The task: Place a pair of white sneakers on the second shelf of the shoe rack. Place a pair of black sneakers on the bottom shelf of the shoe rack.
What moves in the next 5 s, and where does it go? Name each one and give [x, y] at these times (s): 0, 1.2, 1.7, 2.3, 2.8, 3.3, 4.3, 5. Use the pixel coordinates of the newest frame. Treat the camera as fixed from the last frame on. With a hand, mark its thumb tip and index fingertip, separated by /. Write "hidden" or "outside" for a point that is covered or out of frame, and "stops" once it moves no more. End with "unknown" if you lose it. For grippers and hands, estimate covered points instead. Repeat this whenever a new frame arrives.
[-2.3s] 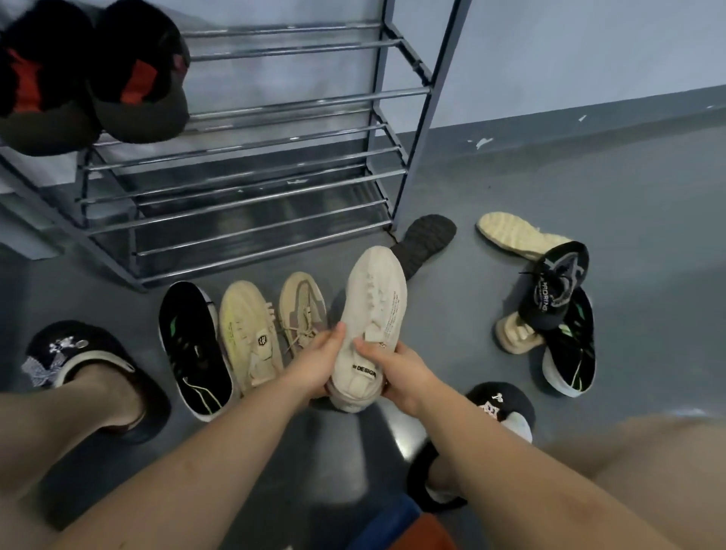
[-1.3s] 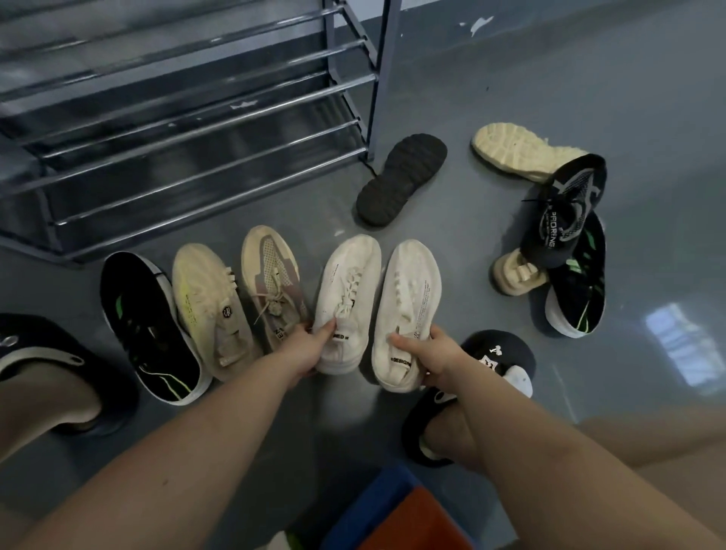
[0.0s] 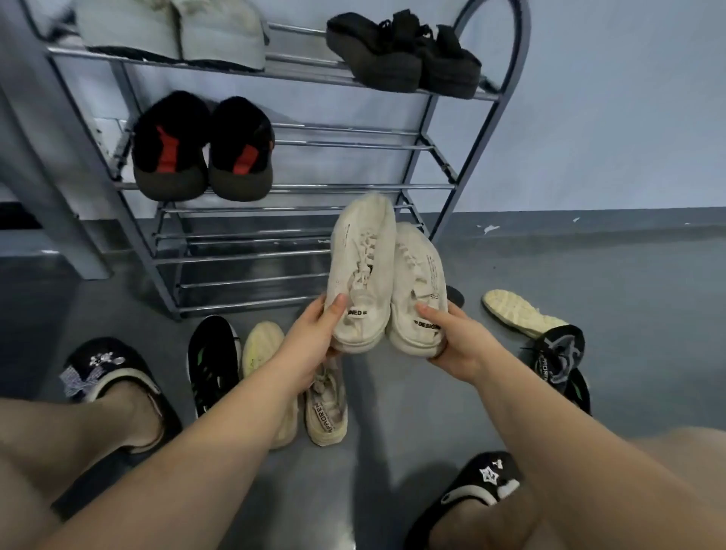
white sneaker: [417, 289] [378, 170] [399, 168] [399, 164] [394, 169] stops
white sneaker: [362, 270] [320, 161] [350, 158] stops
left hand: [344, 292]/[352, 292] [307, 149]/[319, 166] [336, 144]/[342, 167] [350, 142]/[348, 180] [352, 173]/[312, 146] [364, 284]/[363, 229] [516, 364]/[515, 333] [539, 379]/[534, 373]
right hand: [413, 307]/[410, 292] [377, 172]/[375, 165] [404, 152]/[396, 162] [421, 141]/[408, 167] [408, 160]/[432, 151] [376, 284]/[394, 231] [574, 385]/[584, 350] [556, 372]/[565, 372]

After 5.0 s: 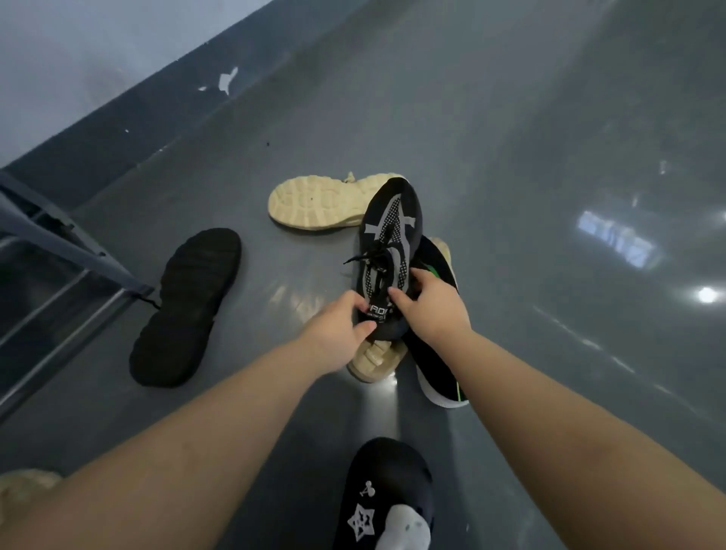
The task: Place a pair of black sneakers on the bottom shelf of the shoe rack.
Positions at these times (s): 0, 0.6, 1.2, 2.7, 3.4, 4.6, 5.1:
black sneaker with green stripes: [440, 361] [440, 361] [440, 361] [323, 357] [63, 486] outside outside
black sneaker with grey mesh: [387, 255] [248, 375] [242, 421] [255, 385] stops
left hand: [371, 318]/[366, 304] [242, 411]/[218, 382] [240, 455]/[200, 407] [315, 387]/[309, 358] [119, 524]/[135, 479] outside outside
right hand: [389, 286]/[405, 267] [254, 421]/[273, 388] [259, 435]/[280, 388] [362, 355]/[369, 359] [150, 462]/[185, 429] outside outside

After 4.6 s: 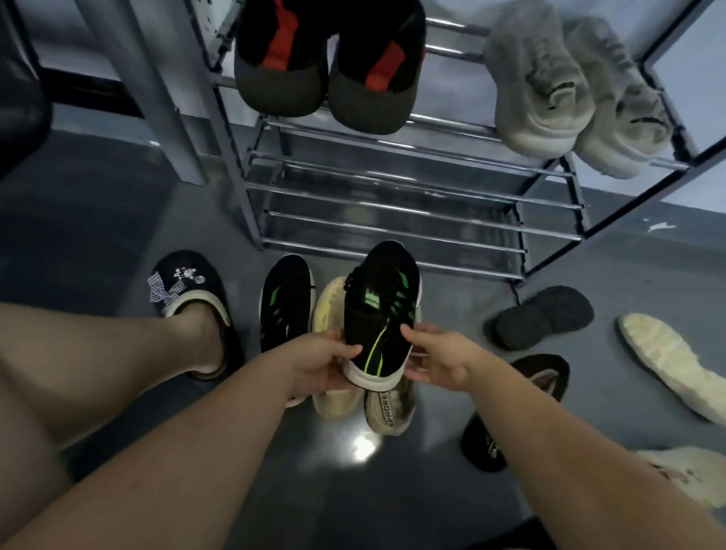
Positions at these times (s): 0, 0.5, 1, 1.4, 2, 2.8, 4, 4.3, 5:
black sneaker with green stripes: [381, 314] [344, 339] [344, 339] [349, 332] [422, 325] [384, 230] [349, 184] [351, 186] [350, 176]
black sneaker with green stripes: [286, 312] [285, 327] [288, 328] [291, 322] [337, 306] [302, 218] [290, 178] [290, 177] [289, 167]
left hand: [364, 354]/[374, 343] [280, 357]/[263, 348] [289, 362]/[270, 376] [295, 339]/[287, 356] [329, 335]/[326, 343] [293, 250]/[296, 251] [283, 169]/[279, 171] [282, 169]/[277, 172] [360, 254]/[321, 246]
right hand: [396, 334]/[393, 333] [355, 363]/[363, 353] [342, 374]/[359, 349] [348, 360]/[356, 357] [431, 362]/[432, 361] [382, 262]/[381, 252] [348, 184]/[356, 181] [353, 184]/[361, 184] [367, 252]/[388, 203]

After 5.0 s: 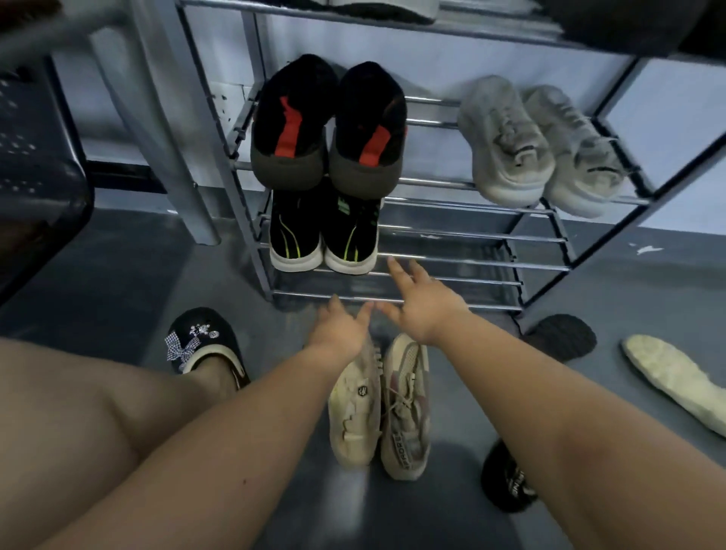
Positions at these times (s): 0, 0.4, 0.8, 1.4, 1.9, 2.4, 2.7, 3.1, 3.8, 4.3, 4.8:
black sneaker with grey mesh: [509, 476] [509, 476] [509, 476] [509, 476] [509, 476] [509, 476] [509, 476] [509, 476] [509, 476] [528, 441] [535, 438]
black sneaker with grey mesh: [559, 338] [559, 338] [559, 338] [559, 338] [559, 338] [557, 348] [574, 352] [613, 380] [606, 444] [608, 477] [605, 471]
left hand: [367, 300]/[330, 295] [469, 367]/[451, 311] [532, 388]/[518, 329] [600, 414]/[594, 368] [537, 386]/[533, 351] [526, 365]/[505, 343] [536, 367]/[524, 353] [581, 381]/[592, 379] [570, 435]/[562, 426] [537, 441]/[507, 434] [538, 455]/[530, 452]
right hand: [373, 299]/[389, 253] [478, 377]/[491, 319] [611, 415]/[612, 349] outside [601, 429]/[605, 397] [540, 390]/[541, 361] [555, 373]/[564, 360] [592, 374]/[585, 385] [602, 464]/[594, 455] [600, 497]/[597, 488] [600, 494]/[591, 483]

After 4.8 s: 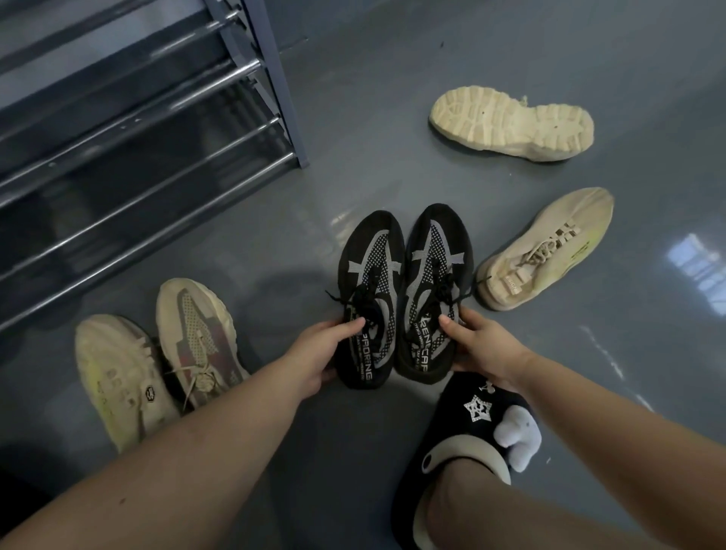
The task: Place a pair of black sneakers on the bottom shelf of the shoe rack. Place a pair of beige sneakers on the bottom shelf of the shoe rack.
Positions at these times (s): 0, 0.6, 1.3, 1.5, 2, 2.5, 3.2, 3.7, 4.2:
black sneaker with grey mesh: [369, 298] [311, 271] [90, 233] [22, 264] outside [60, 125] [51, 119] [43, 101] [43, 101]
black sneaker with grey mesh: [434, 293] [399, 251] [291, 172] [196, 198] [106, 111] [171, 89] [146, 78] [136, 64] [136, 64]
left hand: [366, 323]/[363, 320] [302, 299]/[301, 286] [56, 276]/[111, 249] outside/[41, 271] outside outside/[13, 108] [103, 163]/outside [103, 182]/outside [262, 277]/[233, 181]
right hand: [438, 318]/[433, 308] [409, 278]/[398, 269] [288, 212]/[288, 218] [173, 229]/[186, 236] [59, 85]/[82, 111] [112, 15]/[145, 40] [121, 141]/[171, 62] [145, 145]/[171, 33] [397, 230]/[405, 116]

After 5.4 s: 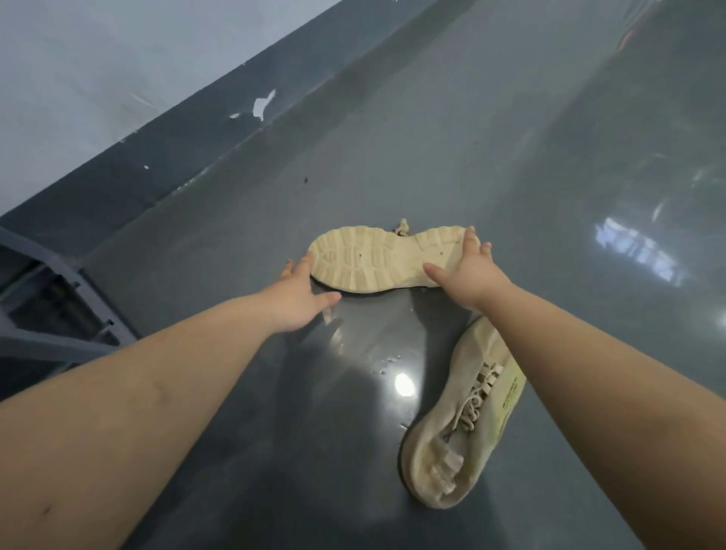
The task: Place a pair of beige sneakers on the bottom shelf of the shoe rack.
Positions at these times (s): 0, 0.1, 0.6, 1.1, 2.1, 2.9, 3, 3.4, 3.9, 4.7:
beige sneaker with mauve panels: [389, 259] [390, 259] [378, 294] [282, 422] [209, 539] outside outside outside outside outside
left hand: [337, 294]/[308, 249] [340, 288]/[307, 249] [330, 284]/[292, 268] [190, 405]/[188, 402] outside/[221, 546] outside outside outside outside outside
right hand: [424, 265]/[473, 226] [428, 261]/[479, 225] [429, 293]/[470, 260] [344, 369]/[376, 385] outside/[270, 514] outside outside outside outside outside

